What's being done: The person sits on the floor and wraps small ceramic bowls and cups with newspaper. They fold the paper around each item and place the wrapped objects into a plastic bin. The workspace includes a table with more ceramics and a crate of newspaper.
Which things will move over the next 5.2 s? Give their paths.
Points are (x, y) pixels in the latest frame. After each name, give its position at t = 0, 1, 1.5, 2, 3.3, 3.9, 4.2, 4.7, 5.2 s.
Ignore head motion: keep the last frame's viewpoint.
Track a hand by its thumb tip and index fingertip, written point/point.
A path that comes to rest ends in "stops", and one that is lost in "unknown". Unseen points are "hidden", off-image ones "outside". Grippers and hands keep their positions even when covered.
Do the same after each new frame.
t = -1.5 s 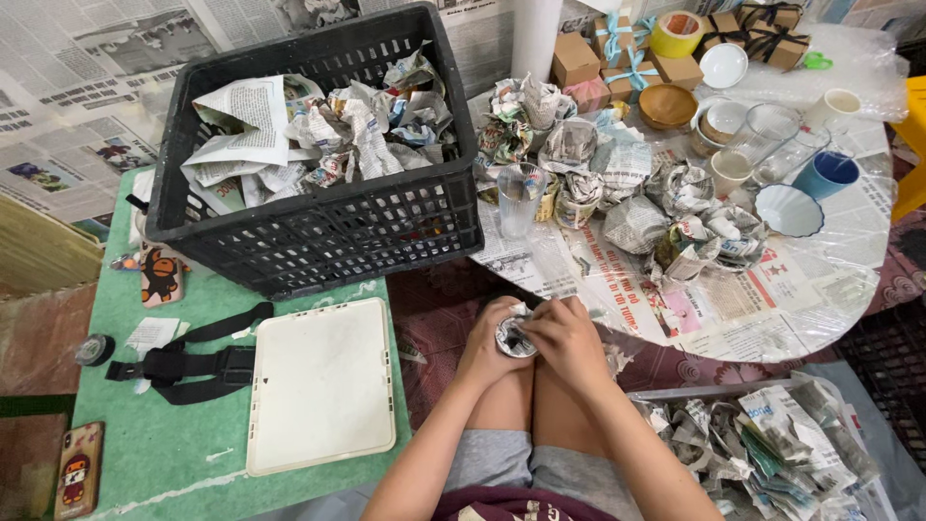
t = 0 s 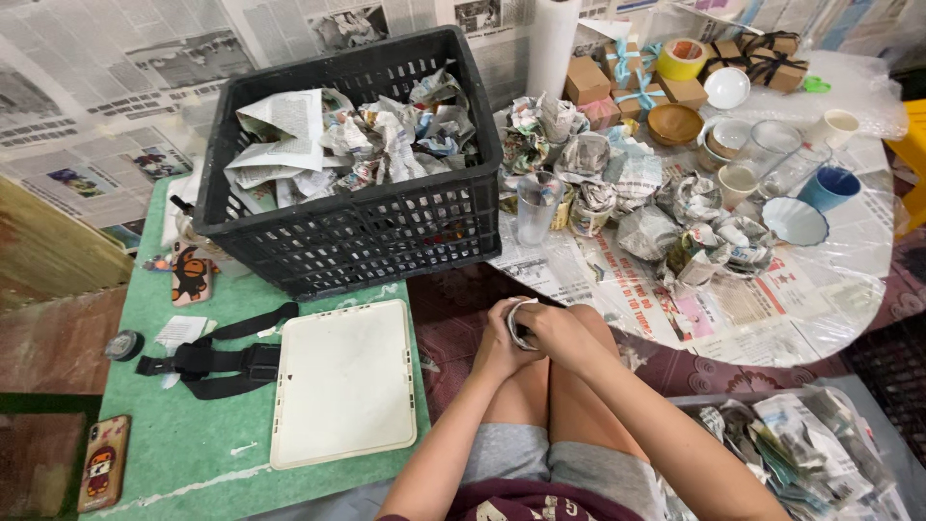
newspaper-wrapped cup: (522, 326) (530, 327) (532, 330) (550, 339) (693, 123) (665, 164) stops
small brown and white ceramic cup: (728, 137) (728, 137) (728, 137) (728, 137) (728, 137) (728, 137) (728, 137) (735, 140) (732, 107)
left hand: (548, 347)/(509, 298) (549, 347)/(519, 302) (531, 367)/(503, 296) (517, 321)/(525, 307) (652, 219)/(651, 189) stops
right hand: (526, 338)/(522, 326) (538, 329)/(542, 297) (516, 352)/(534, 299) (528, 352)/(556, 313) (671, 157)/(696, 119) (653, 175)/(669, 162) (688, 155)/(694, 147) (707, 155)/(708, 157) (715, 123)/(714, 123)

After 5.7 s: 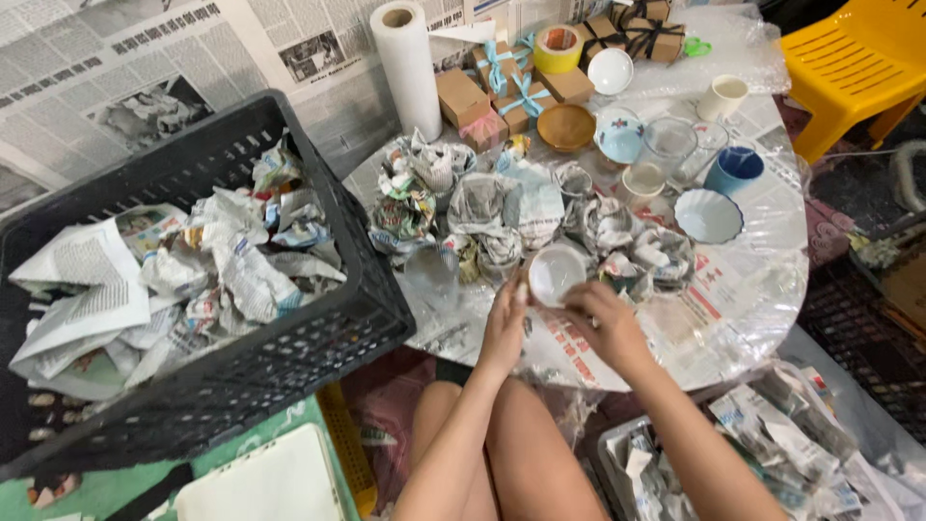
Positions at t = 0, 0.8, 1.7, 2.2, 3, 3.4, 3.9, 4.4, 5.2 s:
small brown and white ceramic cup: (557, 275) (555, 333) (561, 328) stops
newspaper sheet with red headline: hidden hidden hidden hidden hidden hidden (815, 511) (819, 513) (666, 443)
crumpled newspaper piece with green print: hidden hidden (662, 477) (661, 490) (718, 482) (734, 492) (699, 450) (702, 495) hidden
left hand: (522, 295)/(521, 273) (534, 337)/(532, 313) (645, 488)/(638, 470) (632, 489)/(624, 480) (665, 507)/(659, 475) (687, 496)/(675, 470) (667, 451)/(651, 436) (703, 506)/(694, 496) (636, 448)/(634, 450)
right hand: (567, 314)/(570, 302) (587, 390)/(593, 364) (653, 491)/(662, 484) (680, 500)/(680, 485) (741, 506)/(735, 498) (739, 514)/(732, 490) outside outside (676, 478)/(676, 469)

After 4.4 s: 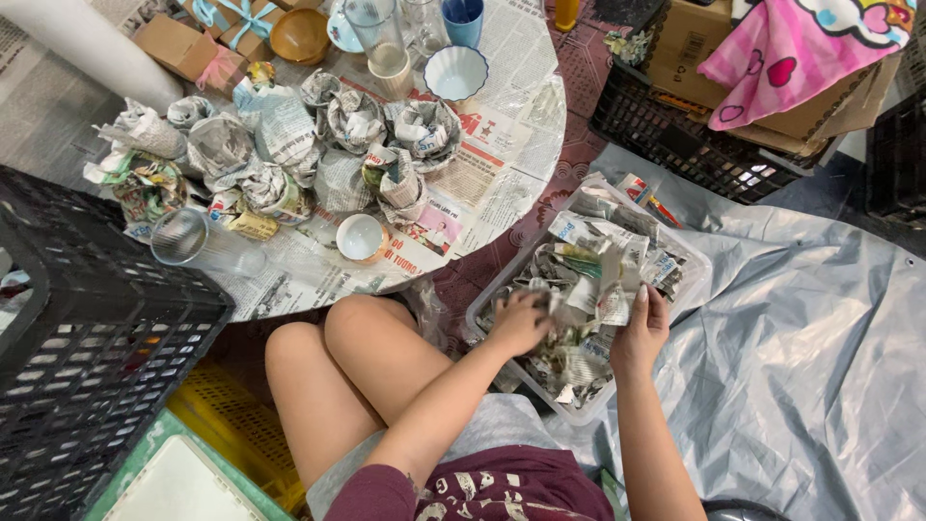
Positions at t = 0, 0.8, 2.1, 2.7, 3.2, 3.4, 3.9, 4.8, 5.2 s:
newspaper sheet with red headline: (619, 288) (469, 296) (294, 391) (292, 406) (275, 404) (293, 402) (325, 385) (316, 391) (313, 393)
left hand: (550, 329)/(548, 325) (441, 312)/(448, 314) (344, 423)/(317, 406) (337, 417)/(331, 413) (309, 392)/(318, 388) (319, 399)/(324, 389) (234, 416)/(239, 409) (401, 372)/(354, 334) (409, 377)/(358, 335)
right hand: (644, 297)/(641, 289) (489, 319)/(490, 312) (358, 417)/(344, 388) (348, 378)/(362, 383) (344, 398)/(334, 389) (355, 390)/(353, 394) (410, 314)/(407, 323) (395, 272)/(382, 253) (395, 271)/(395, 257)

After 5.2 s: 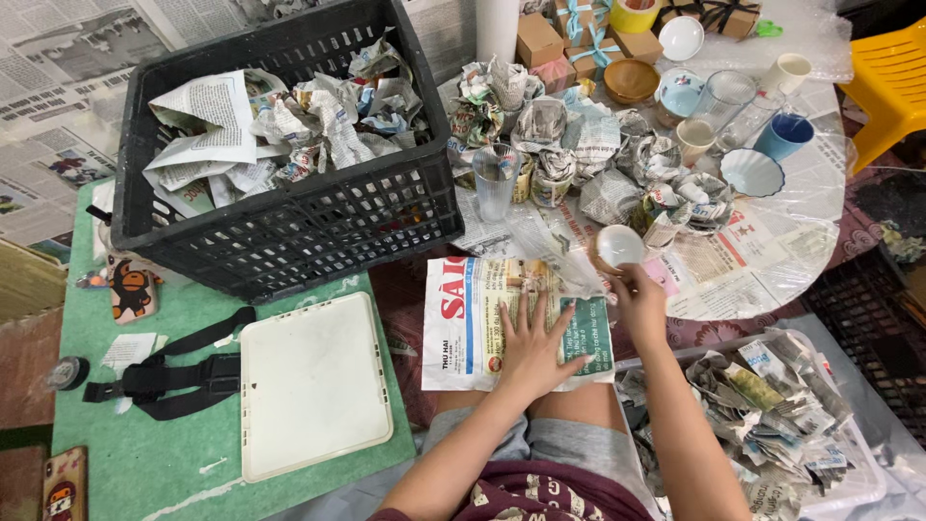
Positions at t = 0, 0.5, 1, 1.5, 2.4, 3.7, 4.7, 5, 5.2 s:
small brown and white ceramic cup: (616, 249) (532, 295) (541, 303) (520, 322) (524, 327) (517, 319) (521, 310) (523, 316) (522, 324)
newspaper sheet with red headline: (511, 321) (500, 324) (507, 330) (510, 335) (539, 328) (516, 308) (524, 305) (524, 311) (525, 319)
left hand: (589, 361)/(570, 304) (574, 361)/(562, 306) (490, 328)/(455, 294) (463, 313)/(467, 308) (516, 345)/(515, 332) (517, 370)/(507, 328) (525, 319)/(516, 270) (538, 333)/(529, 276) (539, 324)/(542, 295)
right hand: (613, 280)/(620, 270) (548, 327)/(549, 322) (548, 337)/(551, 323) (533, 355)/(535, 342) (545, 351)/(566, 311) (537, 346)/(533, 331) (537, 353)/(526, 340) (537, 355)/(528, 345) (540, 351)/(532, 345)

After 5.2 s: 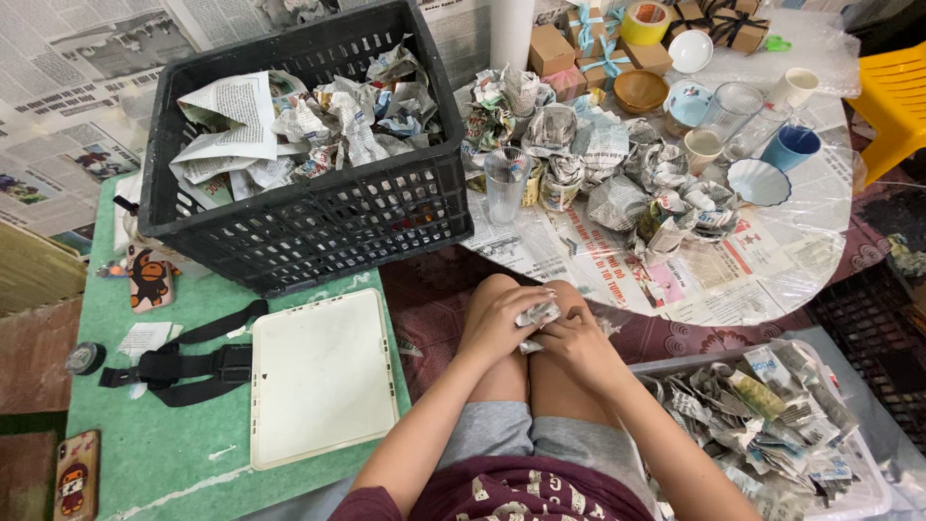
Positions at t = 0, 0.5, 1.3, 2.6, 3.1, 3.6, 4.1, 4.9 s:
small brown and white ceramic cup: (534, 320) (532, 321) (530, 308) (528, 317) (529, 318) (529, 310) (523, 306) (553, 327)
newspaper sheet with red headline: (535, 317) (534, 321) (530, 304) (528, 315) (529, 317) (529, 307) (521, 303) (553, 327)
left hand: (550, 321)/(553, 293) (523, 316)/(542, 300) (521, 327)/(518, 316) (527, 292)/(537, 284) (532, 299)/(542, 279) (518, 312)/(525, 300) (516, 304)/(514, 276) (544, 290)/(558, 299)
right hand: (550, 349)/(542, 342) (550, 346)/(545, 312) (539, 340)/(532, 319) (539, 347)/(534, 339) (533, 350)/(529, 338) (529, 338)/(531, 327) (521, 324)/(531, 319) (579, 295)/(564, 290)

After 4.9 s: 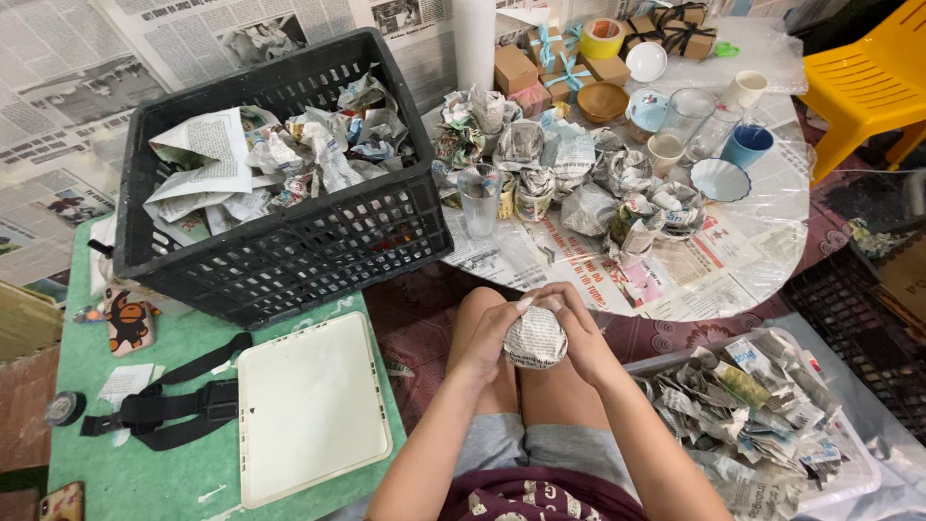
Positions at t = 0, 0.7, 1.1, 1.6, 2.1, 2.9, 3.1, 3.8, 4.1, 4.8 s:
small brown and white ceramic cup: (534, 337) (599, 340) (648, 321) (686, 183) hidden hidden hidden hidden hidden hidden
newspaper sheet with red headline: (534, 337) (600, 340) (648, 320) (687, 179) (667, 186) (666, 191) (668, 193) (676, 188) (671, 180) (680, 179)
left hand: (521, 302)/(537, 309) (597, 321)/(602, 318) (653, 290)/(647, 289) (647, 280)/(653, 271) (645, 206)/(649, 189) (651, 201)/(653, 187) (651, 203)/(651, 192) (654, 201)/(665, 186) (639, 202)/(648, 191) (645, 232)/(646, 213)
right hand: (556, 304)/(541, 301) (608, 329)/(597, 329) (655, 319)/(650, 315) (670, 192)/(689, 201) (657, 204)/(663, 201) (661, 203)/(662, 198) (666, 202)/(675, 185) (660, 204)/(665, 194) (669, 193)/(678, 185) (743, 138)/(752, 131)

